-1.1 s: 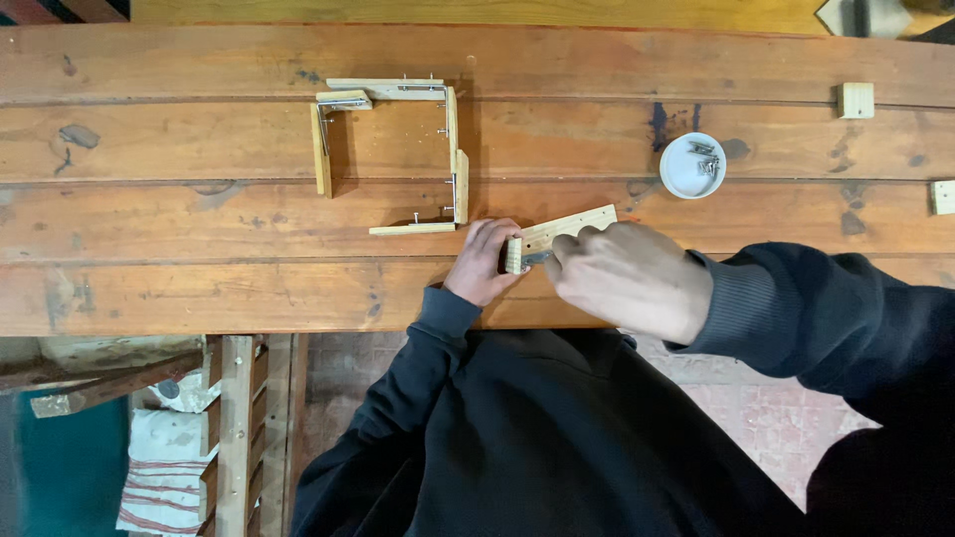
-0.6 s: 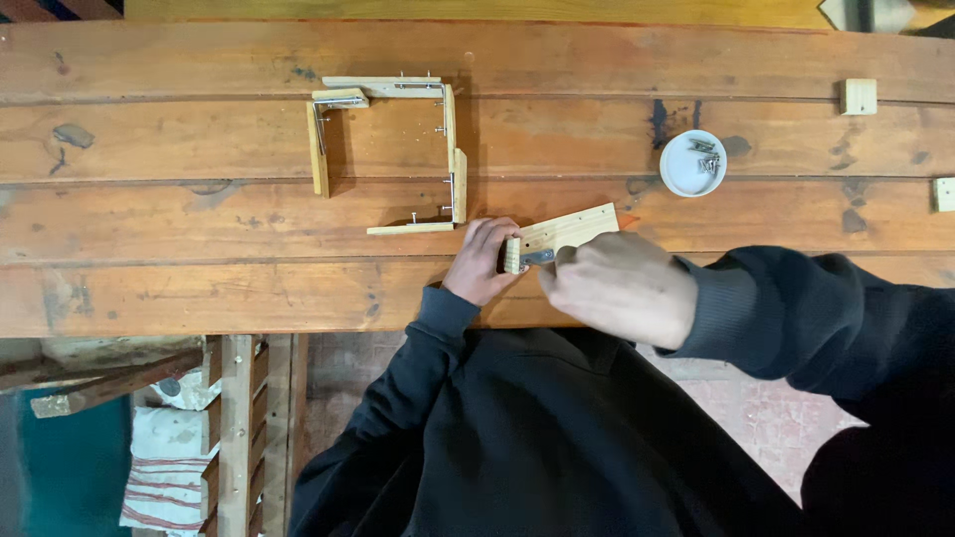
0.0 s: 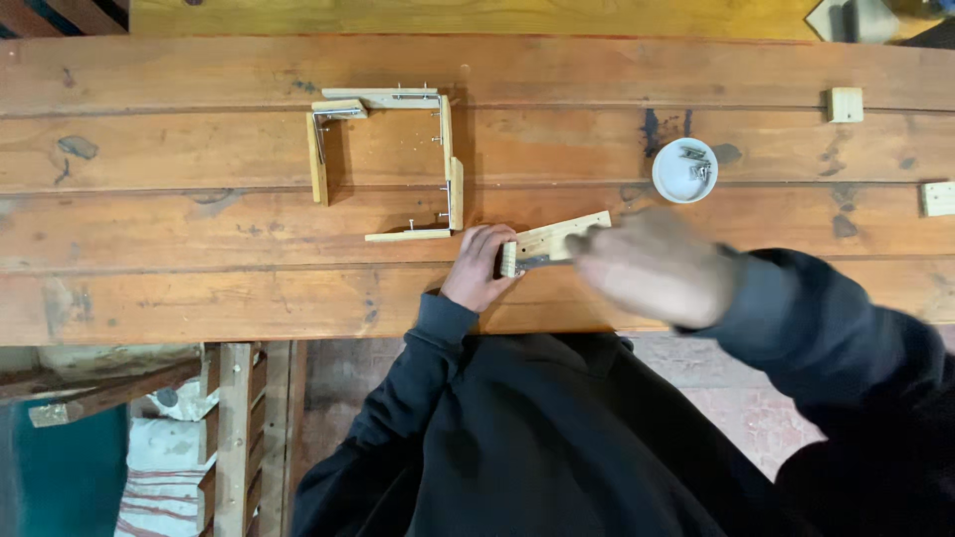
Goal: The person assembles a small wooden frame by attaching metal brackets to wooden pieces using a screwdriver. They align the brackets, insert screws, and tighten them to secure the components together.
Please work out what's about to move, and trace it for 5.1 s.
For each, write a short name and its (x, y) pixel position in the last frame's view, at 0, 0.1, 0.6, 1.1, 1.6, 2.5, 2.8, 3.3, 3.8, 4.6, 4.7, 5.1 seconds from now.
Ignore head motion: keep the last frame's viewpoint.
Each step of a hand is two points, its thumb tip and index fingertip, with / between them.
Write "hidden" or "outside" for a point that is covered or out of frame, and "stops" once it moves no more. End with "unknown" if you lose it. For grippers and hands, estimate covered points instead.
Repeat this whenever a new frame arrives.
screwdriver with black and green handle: (575, 245) (615, 233) (620, 182) (609, 195) stops
L-shaped wooden piece with metal bracket: (539, 246) (540, 246) (548, 245) (542, 244) (539, 255) (446, 289) (344, 298) (312, 269) (335, 261) (336, 258) (332, 260) (327, 251)
left hand: (519, 274)/(516, 240) (524, 269)/(515, 237) (522, 282)/(512, 233) (511, 277)/(502, 236) (520, 274)/(507, 237) (425, 299)/(405, 302) (319, 284)/(297, 289) (298, 246)/(280, 250) (325, 240)/(304, 246) (334, 276)/(329, 252) (325, 273)/(321, 254) (318, 260)/(314, 244)
right hand: (599, 255)/(605, 252) (618, 238)/(637, 235) (638, 214)/(653, 203) (582, 251)/(594, 212) (558, 274)/(558, 233) (478, 310)/(466, 299) (368, 312)/(354, 296) (329, 273)/(337, 269) (361, 265)/(356, 258) (370, 263)/(370, 261) (366, 262)/(366, 262) (359, 258)/(359, 255)

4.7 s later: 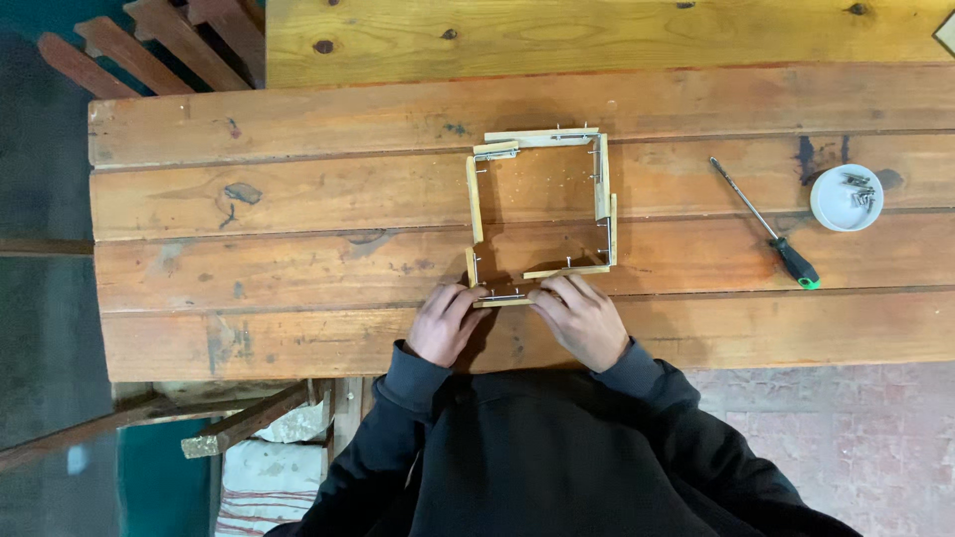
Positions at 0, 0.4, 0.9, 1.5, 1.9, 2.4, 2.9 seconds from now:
left hand: (487, 310)/(486, 292) (485, 299)/(484, 283) (483, 302)/(484, 287) (485, 299)/(485, 286) (486, 296)/(485, 285) (492, 302)/(484, 281) (593, 308)/(585, 279)
right hand: (536, 301)/(537, 301) (531, 297)/(533, 295) (532, 296)/(534, 292) (534, 292)/(536, 288) (535, 291)/(538, 285) (538, 294)/(539, 286) (626, 295)/(633, 281)

